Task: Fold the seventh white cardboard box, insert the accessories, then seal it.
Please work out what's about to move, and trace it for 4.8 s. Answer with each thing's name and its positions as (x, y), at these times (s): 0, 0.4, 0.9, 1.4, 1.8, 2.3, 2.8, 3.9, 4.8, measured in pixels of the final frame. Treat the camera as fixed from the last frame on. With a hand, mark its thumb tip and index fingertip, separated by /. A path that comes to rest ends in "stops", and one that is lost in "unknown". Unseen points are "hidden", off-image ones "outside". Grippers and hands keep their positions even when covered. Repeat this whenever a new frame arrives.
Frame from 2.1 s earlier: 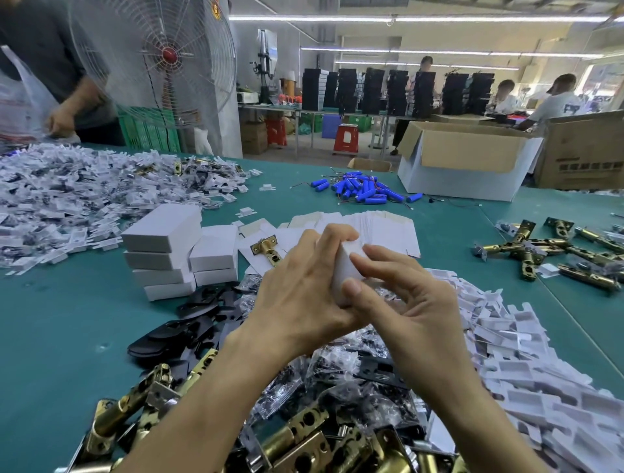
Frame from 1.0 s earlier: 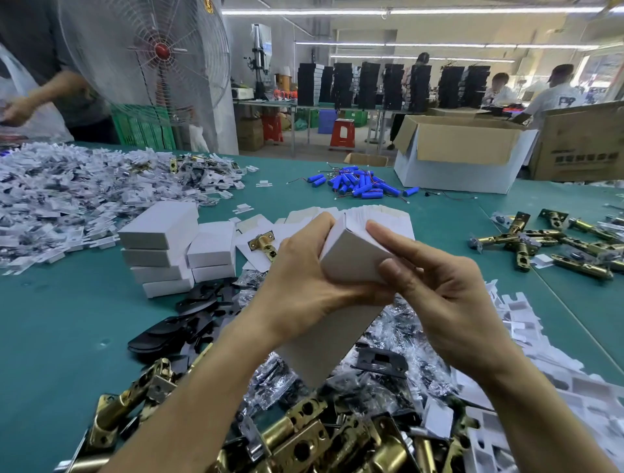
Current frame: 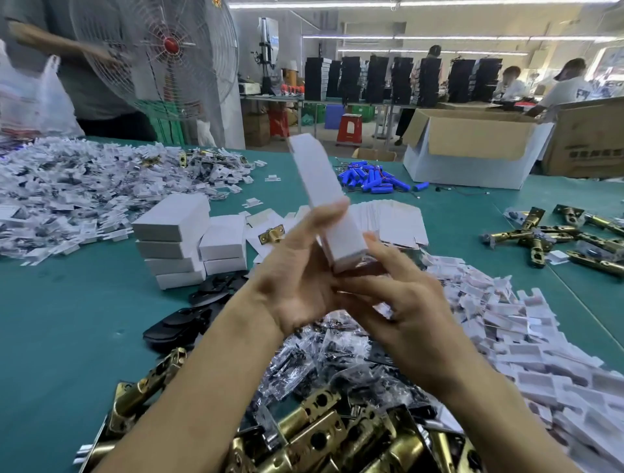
white cardboard box: (330, 207) (302, 180) (315, 180) (338, 184) (327, 180) (286, 164) (353, 206) (377, 236) (296, 184)
brass door latch: (304, 413) (304, 413) (304, 413) (298, 417) (296, 422) (290, 405) (420, 238) hidden hidden
left hand: (359, 201)/(384, 234) (350, 239)/(300, 197) (358, 234)/(307, 189) (377, 242)/(322, 191) (376, 242)/(306, 182) (350, 198)/(275, 168) (381, 268)/(342, 207) (406, 296)/(377, 226) (333, 206)/(338, 193)
right hand: (339, 297)/(329, 277) (320, 387)/(315, 377) (315, 396)/(294, 370) (320, 394)/(295, 386) (313, 411)/(293, 398) (304, 377)/(302, 368) (439, 230)/(445, 204) (451, 199)/(437, 221) (487, 326)/(465, 299)

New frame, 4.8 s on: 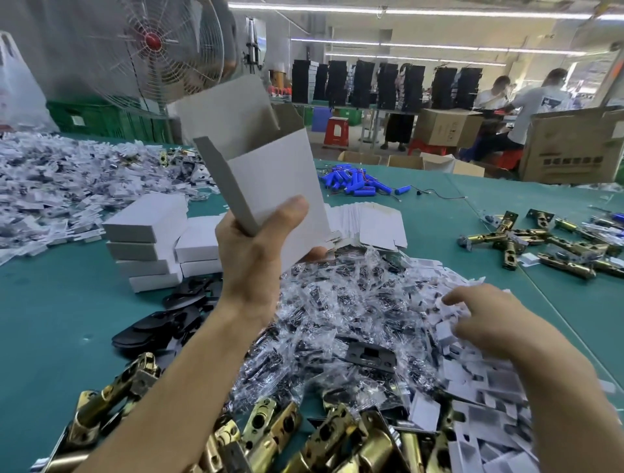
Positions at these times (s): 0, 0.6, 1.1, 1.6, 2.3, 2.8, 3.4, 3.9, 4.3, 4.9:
white cardboard box: (268, 185) (328, 210) (362, 239) (370, 251) (376, 252) (371, 248) (308, 198) (285, 201) (260, 183) (241, 179)
white plastic insert: hidden hidden (447, 199) (412, 232) (421, 227) hidden hidden hidden hidden hidden
left hand: (306, 208)/(310, 195) (345, 233)/(338, 221) (367, 285)/(367, 266) (374, 294)/(377, 273) (373, 296)/(368, 274) (371, 284)/(375, 257) (341, 232)/(321, 209) (310, 219)/(293, 210) (285, 194)/(278, 194) (270, 187)/(261, 187)
right hand: (460, 327)/(440, 300) (471, 303)/(445, 291) (475, 181)/(475, 149) (423, 227)/(416, 208) (431, 215)/(432, 199) (406, 226)/(417, 211) (416, 209)/(417, 197) (375, 217)/(368, 221) (293, 284)/(289, 288) (215, 328)/(220, 319)

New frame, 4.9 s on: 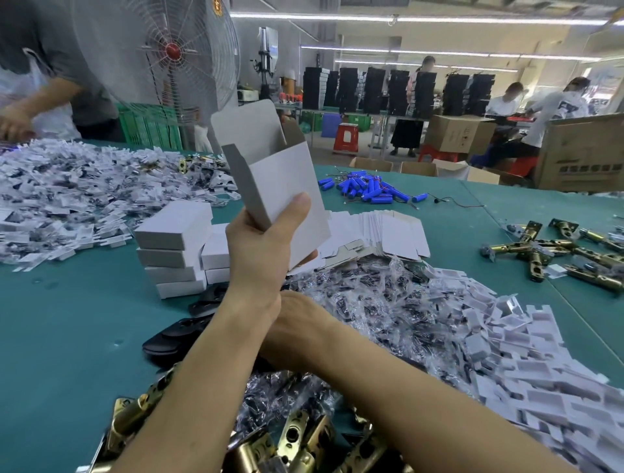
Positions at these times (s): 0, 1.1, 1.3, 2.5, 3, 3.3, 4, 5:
white cardboard box: (278, 190) (367, 231) (383, 247) (357, 211) (331, 220) (339, 215) (408, 282) (395, 261)
black strike plate: hidden (436, 248) (478, 227) hidden hidden hidden hidden hidden
small clear bag of screws: hidden hidden hidden hidden hidden (353, 305) (415, 244) hidden
left hand: (306, 198)/(297, 198) (388, 259)/(373, 239) (399, 279)/(386, 260) (388, 254)/(378, 231) (360, 231)/(346, 227) (368, 244)/(357, 230) (412, 317)/(425, 292) (408, 291)/(412, 264)
right hand: (245, 337)/(248, 328) (447, 237)/(463, 223) (486, 207)/(507, 187) (449, 223)/(434, 212) (350, 365)/(334, 329) (361, 300)/(361, 308) (429, 238)/(426, 233) (460, 250)/(469, 207)

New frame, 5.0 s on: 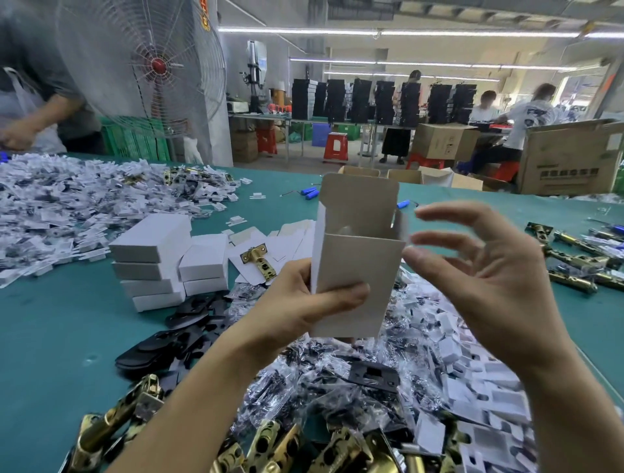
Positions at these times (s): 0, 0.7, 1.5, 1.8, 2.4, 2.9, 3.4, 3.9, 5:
white cardboard box: (356, 268) (355, 307) (347, 321) (345, 324) (346, 321) stops
left hand: (367, 298)/(372, 271) (346, 280)/(324, 238) (342, 315)/(337, 299) (337, 319)/(324, 299) (337, 279)/(328, 268) (329, 278)/(335, 270) (333, 271)/(330, 273) (334, 278)/(334, 279) (347, 291)/(347, 266)
right hand: (408, 257)/(416, 216) (375, 295)/(365, 275) (385, 267)/(383, 243) (364, 274)/(351, 276) (368, 287)/(357, 276) (367, 284)/(357, 274) (365, 282)/(365, 281) (363, 283)/(360, 283) (366, 297)/(361, 283)

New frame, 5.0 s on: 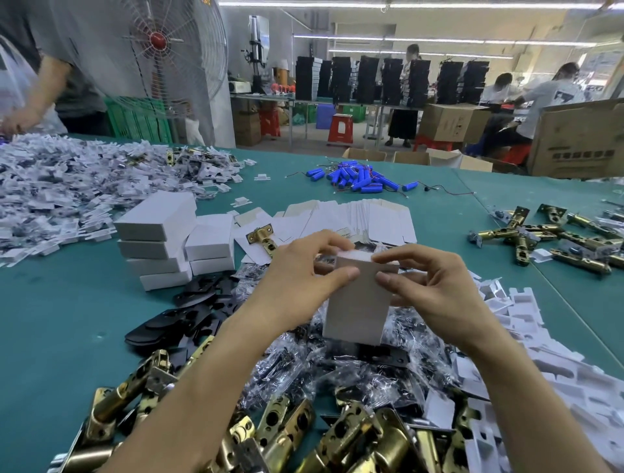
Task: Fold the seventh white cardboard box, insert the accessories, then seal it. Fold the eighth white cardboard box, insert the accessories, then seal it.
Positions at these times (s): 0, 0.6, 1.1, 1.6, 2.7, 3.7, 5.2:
white cardboard box: (359, 297) (346, 227) (237, 214) (211, 222) stops
left hand: (357, 269)/(358, 243) (330, 216)/(314, 194) (246, 217)/(229, 215) (211, 226)/(184, 232) (292, 247)/(267, 257) (270, 240)/(268, 238) (315, 255)/(289, 246)
right hand: (377, 275)/(372, 260) (384, 232)/(388, 217) (369, 247)/(372, 223) (361, 257)/(354, 245) (361, 266)/(353, 260) (364, 273)/(358, 268) (364, 276)/(359, 271)

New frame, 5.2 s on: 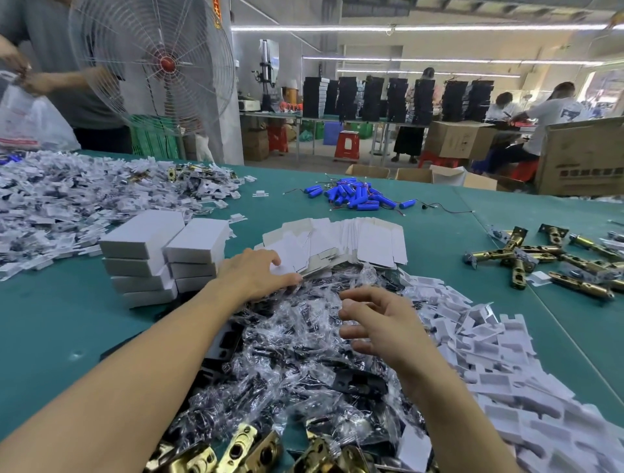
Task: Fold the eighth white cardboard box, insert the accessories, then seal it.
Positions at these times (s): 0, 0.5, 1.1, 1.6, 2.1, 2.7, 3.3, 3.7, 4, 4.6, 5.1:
brass door latch: hidden hidden (253, 256) (278, 249) (278, 248) hidden hidden hidden hidden hidden (258, 260)
flat white box blank: (285, 256) (273, 258) (274, 265) (290, 253) (291, 250) (292, 246) (292, 244) (290, 223) (291, 226) (306, 237) (365, 276)
left hand: (302, 275)/(278, 264) (261, 254)/(252, 270) (249, 270)/(248, 260) (260, 247)/(277, 237) (299, 273)/(282, 267) (288, 261)/(281, 267) (281, 258)/(282, 258) (271, 239)/(271, 249) (270, 221)/(276, 235) (249, 229)/(254, 243) (318, 261)/(311, 280)
right hand: (342, 300)/(339, 294) (342, 301)/(338, 295) (341, 300)/(337, 294) (340, 303)/(335, 298) (339, 307)/(333, 301) (338, 307)/(334, 302) (337, 310)/(332, 305) (338, 309)/(333, 303) (338, 311)/(334, 304) (382, 289)/(378, 284) (366, 278)/(362, 286)

